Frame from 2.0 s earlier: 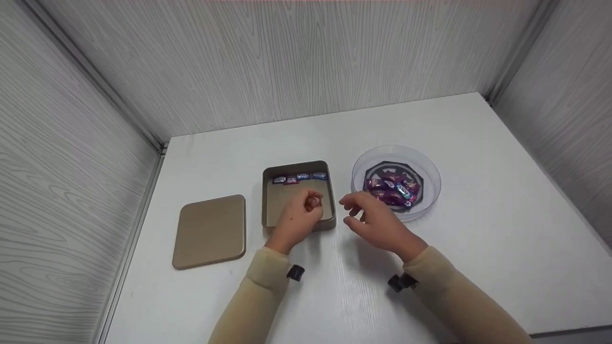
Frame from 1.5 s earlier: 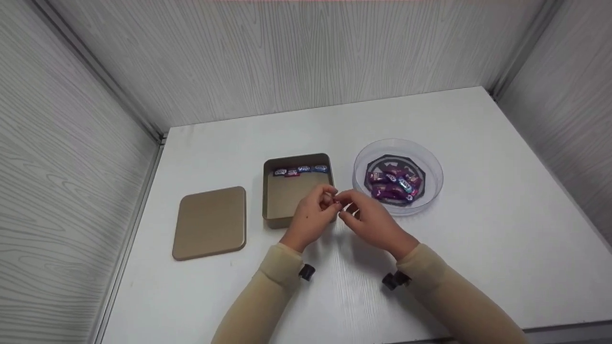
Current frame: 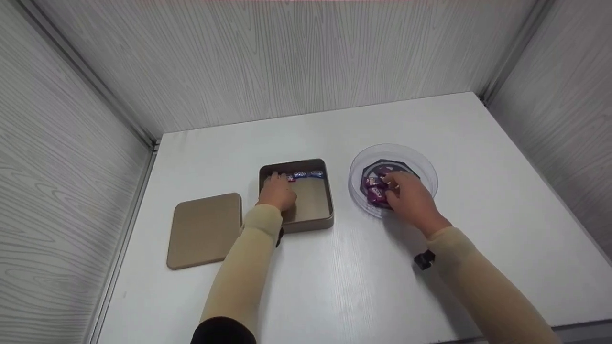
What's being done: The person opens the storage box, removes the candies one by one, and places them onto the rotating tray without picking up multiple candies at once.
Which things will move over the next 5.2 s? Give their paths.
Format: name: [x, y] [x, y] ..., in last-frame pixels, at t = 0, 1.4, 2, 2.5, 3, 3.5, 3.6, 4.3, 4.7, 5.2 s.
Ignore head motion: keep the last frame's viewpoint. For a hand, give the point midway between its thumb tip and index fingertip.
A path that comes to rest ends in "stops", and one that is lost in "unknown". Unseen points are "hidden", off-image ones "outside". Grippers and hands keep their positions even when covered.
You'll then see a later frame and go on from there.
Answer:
purple wrapped candy: hidden [298, 198] [319, 204] [340, 213] [352, 209] hidden hidden hidden hidden hidden
left hand: [283, 179] [293, 197] [318, 201] [334, 205] [340, 206] [328, 202] [324, 200] [298, 186] [293, 192] [290, 194]
right hand: [382, 183] [367, 195] [341, 206] [337, 213] [348, 206] [381, 183] [385, 184] [381, 187] [380, 190] [374, 192]

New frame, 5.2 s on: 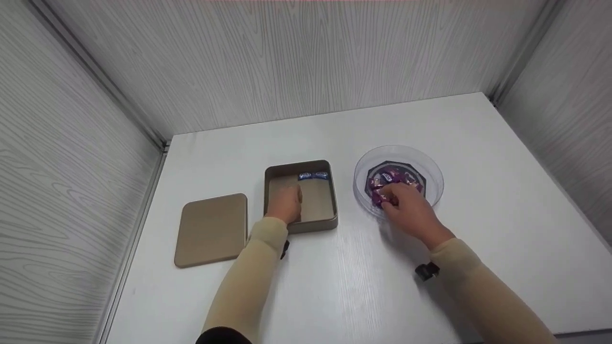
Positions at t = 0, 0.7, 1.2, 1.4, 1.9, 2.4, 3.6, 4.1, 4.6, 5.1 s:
pink wrapped candy: hidden [320, 195] [349, 208] [352, 208] [359, 210] hidden hidden hidden hidden hidden
blue wrapped candy: [305, 176] [305, 176] [305, 176] [305, 176] [305, 176] [305, 176] hidden hidden [324, 190] [347, 193]
left hand: [294, 195] [322, 190] [344, 198] [347, 201] [352, 201] [326, 186] [307, 183] [310, 200] [321, 187] [345, 189]
right hand: [378, 194] [354, 204] [345, 206] [347, 207] [352, 205] [377, 187] [388, 188] [378, 193] [356, 197] [346, 198]

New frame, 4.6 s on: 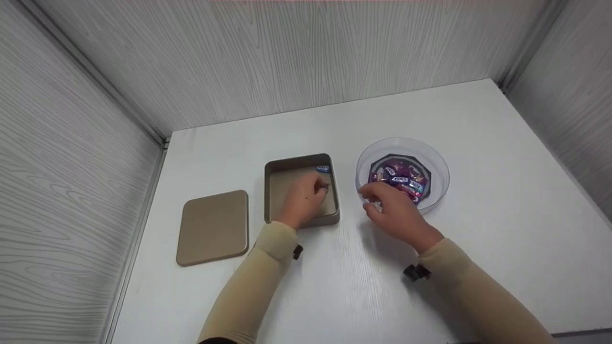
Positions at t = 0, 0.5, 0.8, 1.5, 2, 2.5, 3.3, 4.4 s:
blue wrapped candy: [325, 186] [348, 190] [351, 193] [383, 188] [389, 188] [389, 188] hidden hidden
blue wrapped candy: [322, 169] [322, 169] [322, 169] [322, 169] hidden hidden [326, 187] [360, 191]
left hand: [322, 184] [346, 185] [353, 187] [335, 177] [321, 170] [322, 170] [323, 184] [350, 187]
right hand: [358, 194] [347, 195] [348, 198] [383, 181] [392, 184] [392, 184] [369, 191] [359, 186]

